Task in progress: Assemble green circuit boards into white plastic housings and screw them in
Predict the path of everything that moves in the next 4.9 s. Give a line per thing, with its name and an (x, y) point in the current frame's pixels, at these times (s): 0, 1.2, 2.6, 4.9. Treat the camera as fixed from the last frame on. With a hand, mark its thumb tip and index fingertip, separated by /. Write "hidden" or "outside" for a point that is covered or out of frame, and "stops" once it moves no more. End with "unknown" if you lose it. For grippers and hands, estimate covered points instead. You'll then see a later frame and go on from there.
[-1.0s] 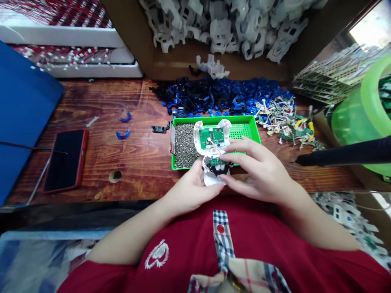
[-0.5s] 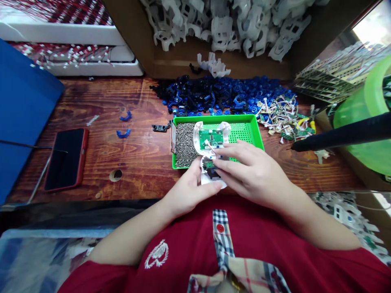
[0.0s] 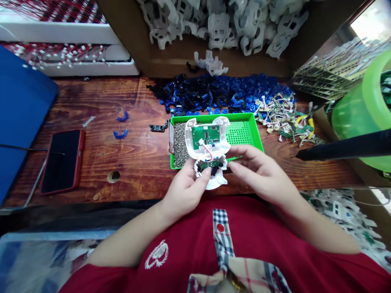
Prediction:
white plastic housing with green circuit boards: (208, 151) (200, 149) (201, 147) (215, 160)
black electric screwdriver: (351, 147) hidden (324, 58) hidden
left hand: (212, 169)/(212, 149) (211, 160)/(210, 152) (216, 157)/(212, 150) (224, 174)/(223, 160)

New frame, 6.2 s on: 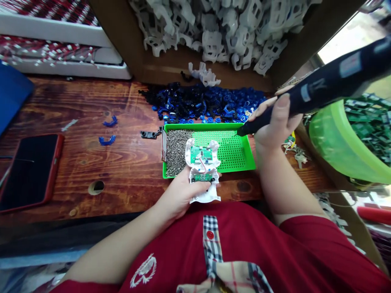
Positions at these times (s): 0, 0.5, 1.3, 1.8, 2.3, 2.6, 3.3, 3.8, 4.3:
black electric screwdriver: (318, 88) (305, 82) (312, 110) (283, 157) (275, 164) (271, 163) (301, 85) (293, 82) (294, 148)
left hand: (214, 184)/(211, 165) (213, 184)/(211, 165) (215, 178)/(207, 161) (215, 179)/(208, 159) (214, 179)/(209, 158) (214, 179)/(207, 156) (215, 182)/(209, 162) (215, 181)/(208, 161) (214, 181)/(208, 159)
right hand: (286, 99)/(280, 96) (271, 96)/(268, 97) (324, 94)/(309, 96) (376, 165)/(282, 145) (330, 190)/(274, 154) (296, 174)/(267, 156) (267, 97)/(265, 96) (258, 98)/(258, 98) unknown

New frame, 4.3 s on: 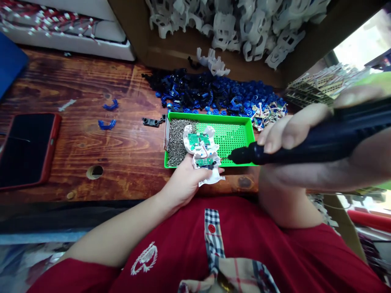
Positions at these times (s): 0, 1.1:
black electric screwdriver: (318, 140) (326, 130)

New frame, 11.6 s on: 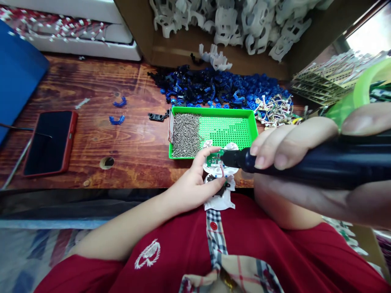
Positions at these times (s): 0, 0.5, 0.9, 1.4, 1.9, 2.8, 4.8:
white plastic housing with green circuit boards: (219, 174) (220, 174) (221, 174) (224, 178) (218, 172) (198, 157) (188, 146)
black electric screwdriver: hidden (311, 158) (306, 158) hidden (316, 133) (308, 68) hidden
left hand: (227, 180)/(220, 151) (226, 179)/(214, 147) (224, 180)/(203, 140) (228, 189)/(214, 145) (225, 178)/(213, 148) (207, 174)/(202, 150) (203, 161)/(191, 138)

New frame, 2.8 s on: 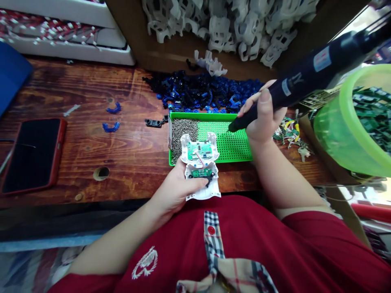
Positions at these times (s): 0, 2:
white plastic housing with green circuit boards: (200, 164) (190, 153)
left hand: (212, 180)/(204, 156) (206, 167)/(192, 144)

